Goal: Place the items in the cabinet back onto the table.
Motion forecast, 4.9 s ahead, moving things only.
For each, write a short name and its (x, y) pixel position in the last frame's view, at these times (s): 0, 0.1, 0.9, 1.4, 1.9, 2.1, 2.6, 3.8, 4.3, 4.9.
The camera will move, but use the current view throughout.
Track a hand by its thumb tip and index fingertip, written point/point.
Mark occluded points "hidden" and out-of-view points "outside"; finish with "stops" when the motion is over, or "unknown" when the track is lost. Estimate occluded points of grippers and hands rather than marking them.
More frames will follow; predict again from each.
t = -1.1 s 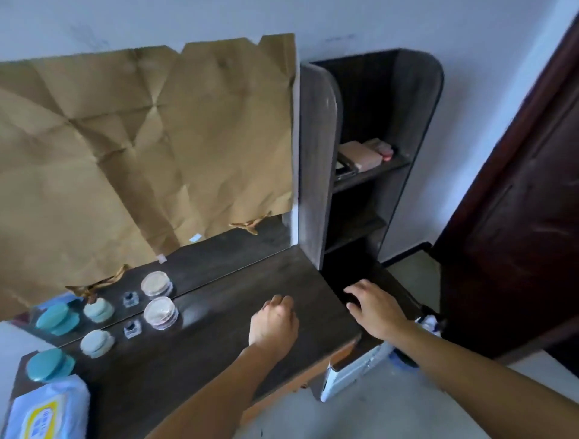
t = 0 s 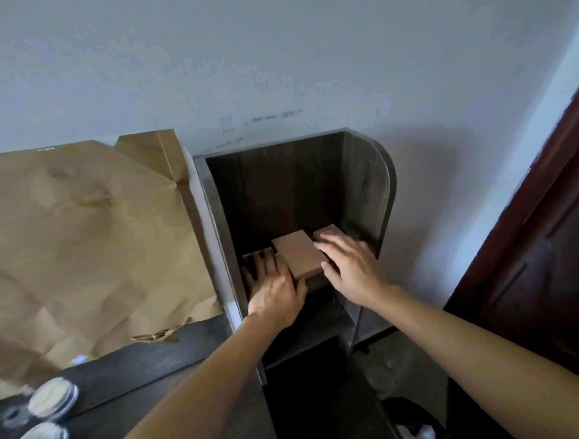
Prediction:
pink rectangular box: (299, 253) (297, 252) (304, 276) (255, 408) outside outside outside (85, 437) stops
clear rectangular plastic case: (258, 263) (259, 263) (269, 318) outside outside outside outside outside stops
left hand: (303, 278)/(277, 249) (303, 278)/(276, 250) (279, 371)/(284, 315) outside outside outside outside outside outside (304, 303)/(306, 282)
right hand: (325, 261)/(318, 243) (317, 259)/(307, 247) (331, 299)/(308, 271) outside/(256, 413) outside outside outside outside outside (361, 302)/(357, 277)

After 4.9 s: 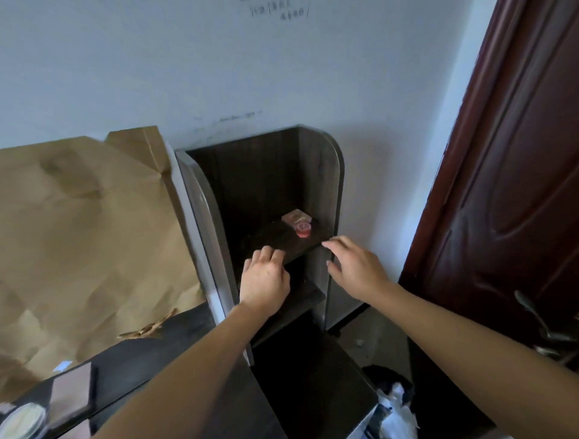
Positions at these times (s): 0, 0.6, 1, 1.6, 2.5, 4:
small square makeup palette: (296, 218) (296, 218) (296, 218) (304, 223) outside outside
small round pink jar: (303, 230) (305, 232) (307, 234) (344, 257) (222, 424) hidden
left hand: (283, 267)/(283, 251) (276, 237)/(274, 230) (284, 217)/(283, 212) (310, 230)/(302, 218) outside outside
right hand: (329, 259)/(324, 240) (301, 239)/(299, 228) (312, 235)/(309, 231) (345, 262)/(344, 251) outside/(211, 432) outside

